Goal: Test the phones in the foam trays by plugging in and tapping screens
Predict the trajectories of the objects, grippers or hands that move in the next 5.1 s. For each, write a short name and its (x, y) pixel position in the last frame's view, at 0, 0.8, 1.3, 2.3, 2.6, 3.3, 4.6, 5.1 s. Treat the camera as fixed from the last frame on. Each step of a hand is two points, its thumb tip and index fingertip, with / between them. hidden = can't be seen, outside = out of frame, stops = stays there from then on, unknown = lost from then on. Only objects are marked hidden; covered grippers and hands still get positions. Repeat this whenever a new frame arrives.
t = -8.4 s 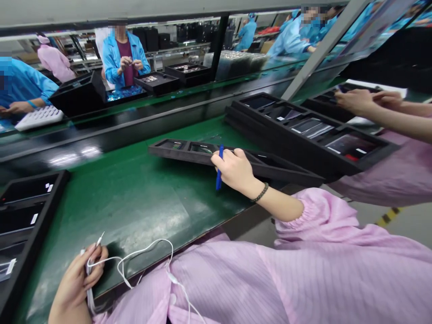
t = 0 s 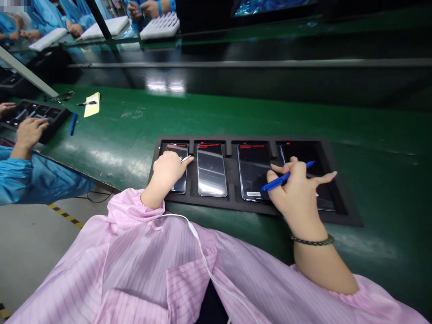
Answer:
blue pen: (288, 176) (285, 178) (230, 171) (233, 171) (275, 168) (262, 162) (223, 154) (232, 145)
white test cable with plugs: (177, 216) (178, 214) (167, 207) (161, 208) (165, 215) (184, 218) (163, 216) (151, 216)
left hand: (191, 157)/(173, 162) (188, 162)/(175, 163) (157, 147)/(159, 158) (161, 153)/(145, 165) (169, 162)/(155, 173) (188, 171)/(175, 166) (159, 184)/(157, 177) (140, 174)/(132, 186)
right hand: (267, 173)/(274, 171) (268, 174)/(274, 171) (215, 169)/(221, 170) (215, 169)/(222, 170) (237, 166)/(258, 160) (229, 167)/(256, 153) (199, 165)/(212, 155) (197, 162)/(222, 142)

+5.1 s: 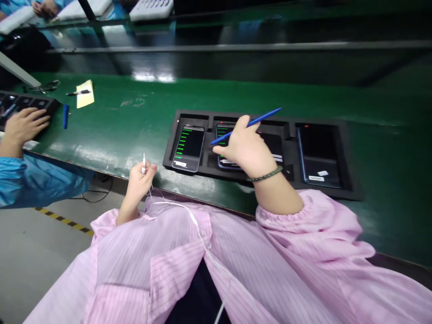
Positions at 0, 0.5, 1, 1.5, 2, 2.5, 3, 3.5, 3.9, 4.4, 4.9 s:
blue pen: (246, 127) (310, 167) (316, 177) (316, 177) (262, 166) (208, 163) (208, 153) (209, 154) (205, 162) (254, 154) (303, 160)
white test cable with plugs: (172, 203) (183, 204) (192, 205) (196, 202) (192, 203) (189, 196) (186, 195) (189, 197) (193, 199) (204, 206) (221, 213)
left hand: (158, 161)/(146, 177) (169, 171)/(168, 184) (183, 175)/(175, 186) (187, 178)/(178, 184) (182, 179)/(176, 183) (174, 177)/(172, 189) (174, 178)/(170, 189) (180, 183)/(177, 192) (184, 186)/(183, 193) (194, 190)/(191, 195) (218, 197)/(213, 202)
right hand: (209, 148)/(234, 125) (293, 166)/(300, 168) (292, 174)/(301, 183) (288, 175)/(309, 186) (246, 175)/(249, 174) (202, 178)/(192, 165) (197, 173)/(194, 158) (197, 172)/(193, 158) (196, 181)/(188, 167) (237, 169)/(245, 160) (275, 169)/(299, 166)

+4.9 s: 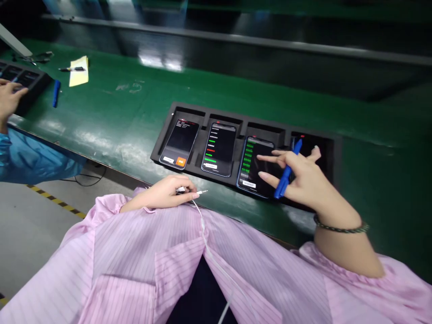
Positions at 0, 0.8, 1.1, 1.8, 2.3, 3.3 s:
blue pen: (288, 169) (311, 180) (300, 194) (294, 186) (285, 187) (211, 208)
white test cable with plugs: (199, 212) (205, 208) (208, 211) (206, 213) (205, 213) (197, 212)
right hand: (260, 175)/(284, 175) (271, 185)/(272, 173) (264, 196)/(271, 192) (262, 188)/(276, 187) (254, 188)/(267, 187) (188, 199)/(189, 205)

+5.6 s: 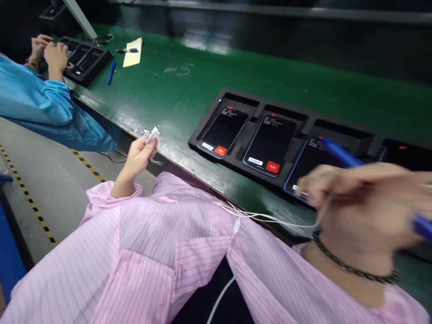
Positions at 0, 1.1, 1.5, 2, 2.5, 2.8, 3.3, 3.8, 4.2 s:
blue pen: (378, 184) (227, 146) (244, 149) (297, 164) (290, 165) (287, 166) (294, 170) (382, 199) (370, 200)
white test cable with plugs: (236, 214) (229, 202) (233, 205) (247, 211) (255, 215) (254, 216) (259, 216) (263, 222) (267, 224)
left hand: (159, 144)/(155, 153) (206, 155)/(204, 164) (195, 154)/(196, 160) (267, 187)/(250, 191) (256, 173)/(253, 185) (256, 169)/(257, 182) (258, 174)/(252, 189) (308, 206)/(306, 218) (296, 207)/(306, 213)
right hand: (360, 169)/(307, 191) (219, 139)/(218, 147) (235, 139)/(234, 149) (280, 150)/(276, 161) (276, 153)/(273, 165) (277, 156)/(275, 166) (286, 157)/(276, 166) (363, 176)/(319, 175) (356, 179)/(320, 186)

